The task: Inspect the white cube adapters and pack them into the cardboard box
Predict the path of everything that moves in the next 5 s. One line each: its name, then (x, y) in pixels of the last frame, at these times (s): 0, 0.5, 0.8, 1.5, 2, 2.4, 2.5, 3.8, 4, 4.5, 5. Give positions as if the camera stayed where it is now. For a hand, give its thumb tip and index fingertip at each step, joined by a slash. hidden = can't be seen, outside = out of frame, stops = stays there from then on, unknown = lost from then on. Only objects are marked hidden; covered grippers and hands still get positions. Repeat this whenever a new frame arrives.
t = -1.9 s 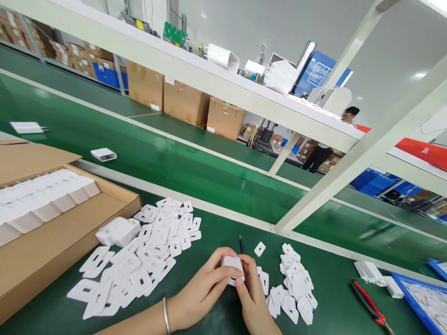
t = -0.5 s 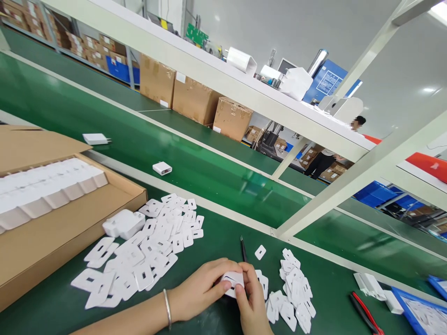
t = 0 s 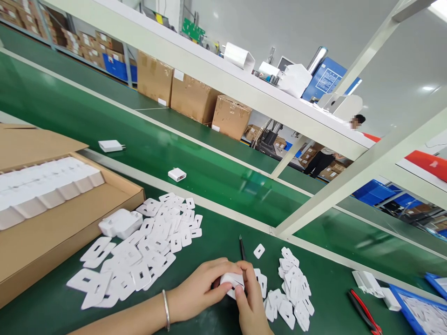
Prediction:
white cube adapter: (233, 284) (232, 281) (233, 281) (232, 280) (232, 278) (231, 278) (230, 278) (228, 272) (229, 280) stops
white cube adapter: (110, 146) (110, 146) (110, 146) (110, 146) (110, 146) (110, 146) (110, 146) (229, 220) (232, 227) stops
left hand: (234, 282)/(242, 276) (235, 284)/(241, 277) (234, 281)/(242, 275) (232, 271)/(241, 275) (233, 276)/(244, 268) (231, 270)/(243, 272) (231, 267)/(242, 272) (232, 293)/(236, 262) (234, 299)/(239, 267) (227, 288)/(236, 269) (228, 252)/(233, 230)
right hand: (237, 282)/(231, 270) (233, 283)/(231, 266) (233, 281)/(231, 265) (235, 277)/(231, 265) (239, 273)/(233, 266) (232, 280)/(232, 266) (233, 278)/(232, 265) (231, 227)/(235, 215) (255, 234)/(256, 226) (269, 259)/(260, 246) (254, 257)/(255, 244)

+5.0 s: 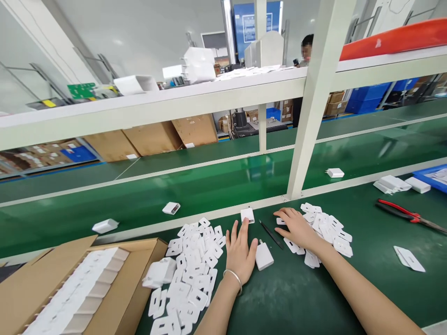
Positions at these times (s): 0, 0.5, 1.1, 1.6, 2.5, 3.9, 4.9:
white cube adapter: (247, 216) (243, 242) (241, 245) (239, 240) (247, 245) (249, 255) (250, 255)
white slotted cover plate: (281, 221) (282, 223) (285, 213) (267, 227) (286, 223) stops
black tweezers: (270, 234) (270, 234) (270, 234) (268, 232) (264, 230) (286, 255) (282, 251)
left hand: (251, 237)/(246, 218) (242, 247)/(245, 228) (236, 252)/(243, 237) (236, 236)/(240, 232) (241, 240)/(249, 238) (251, 259)/(249, 246) (251, 259)/(251, 244)
right hand: (277, 226)/(273, 216) (283, 225)/(280, 222) (288, 216)/(285, 212) (271, 229)/(267, 225) (268, 237)/(258, 233) (274, 256)/(269, 254) (272, 252)/(267, 251)

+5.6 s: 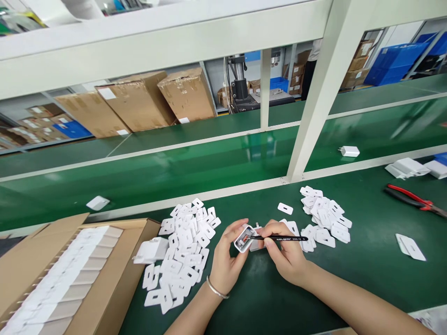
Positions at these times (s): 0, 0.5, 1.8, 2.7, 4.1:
black tweezers: (279, 238) (278, 237) (278, 235) (279, 227) (276, 227)
right hand: (268, 239)/(261, 239) (267, 237)/(261, 239) (267, 235)/(262, 237) (268, 228)/(264, 233) (265, 229)/(258, 230)

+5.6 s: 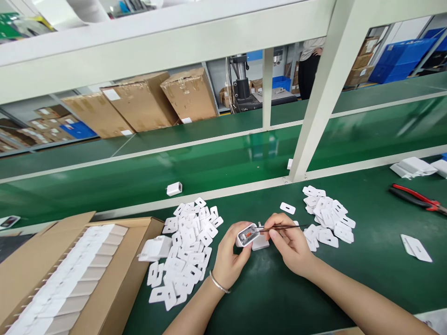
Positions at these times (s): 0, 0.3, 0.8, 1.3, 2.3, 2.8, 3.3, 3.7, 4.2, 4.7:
white cube adapter: (247, 235) (247, 236) (244, 229) (239, 226) (248, 234) (244, 227) (245, 236) (248, 233) (249, 238) (252, 239)
white cube adapter: (175, 189) (175, 189) (175, 189) (175, 189) (175, 189) (253, 179) (252, 200) stops
white slotted cover plate: (288, 207) (288, 207) (288, 206) (288, 206) (248, 232) (243, 227) (245, 238) (247, 236) (248, 240) (251, 242)
black tweezers: (279, 228) (279, 228) (274, 214) (270, 203) stops
left hand: (248, 239)/(252, 226) (248, 239)/(251, 226) (244, 235)/(246, 222) (241, 230)/(243, 218) (243, 230)/(252, 224) (238, 225)/(248, 219) (235, 235)/(248, 228) (240, 232)/(252, 223) (243, 236)/(255, 226) (244, 235)/(259, 229)
right hand: (271, 229)/(264, 231) (270, 228)/(264, 231) (276, 215)/(263, 212) (289, 205)/(288, 205) (259, 195)/(251, 180) (259, 184)/(256, 175) (249, 221)/(247, 228) (250, 226)/(249, 227) (250, 230)/(251, 231) (250, 230)/(253, 231)

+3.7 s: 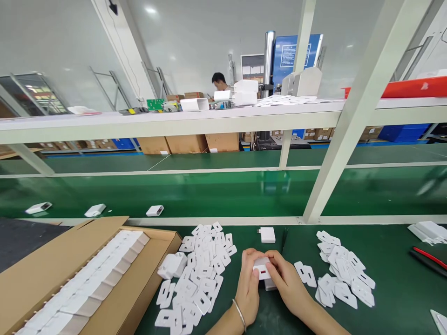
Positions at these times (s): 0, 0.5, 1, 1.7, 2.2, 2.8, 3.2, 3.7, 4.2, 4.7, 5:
white cube adapter: (270, 284) (270, 284) (270, 284) (270, 284) (270, 284) (270, 284) (272, 278) (262, 264) (244, 244) (89, 309) outside
white cube adapter: (262, 268) (263, 274) (266, 276) (264, 274) (262, 273) (263, 269) (272, 249) (266, 258) (248, 243) (96, 304) (83, 329)
left hand: (256, 265)/(266, 259) (258, 270)/(269, 263) (260, 269)/(273, 267) (263, 272)/(270, 264) (256, 269)/(269, 265) (259, 273)/(262, 253) (270, 291)/(269, 265) (258, 265)/(260, 251) (253, 253)/(234, 226) (104, 312)/(103, 289) outside/(72, 329)
right hand: (266, 261)/(262, 263) (266, 265)/(265, 267) (265, 265)/(266, 267) (266, 266)/(266, 266) (262, 277)/(263, 265) (265, 272)/(262, 257) (275, 256)/(276, 239) (268, 266)/(265, 246) (268, 258)/(266, 234) (268, 252)/(266, 245) (268, 251)/(266, 245)

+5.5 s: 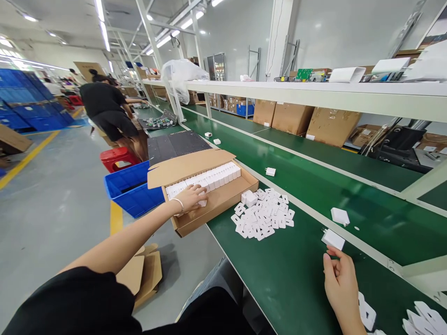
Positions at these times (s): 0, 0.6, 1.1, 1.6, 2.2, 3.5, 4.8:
white cube adapter: (270, 171) (270, 171) (270, 171) (317, 203) (321, 240) (324, 254) (323, 256)
white slotted cover plate: hidden hidden hidden (352, 308) (332, 279) (319, 259) (317, 263)
left hand: (201, 206)/(207, 200) (207, 201)/(200, 200) (270, 188)/(271, 185) (322, 206)/(318, 199) (319, 247)/(320, 238) (319, 259)/(326, 259) (316, 252)/(331, 261)
right hand: (325, 253)/(325, 250) (323, 256)/(321, 252) (341, 287)/(342, 278) (338, 295)/(321, 270) (339, 282)/(332, 284) (325, 260)/(318, 258) (324, 259)/(319, 260)

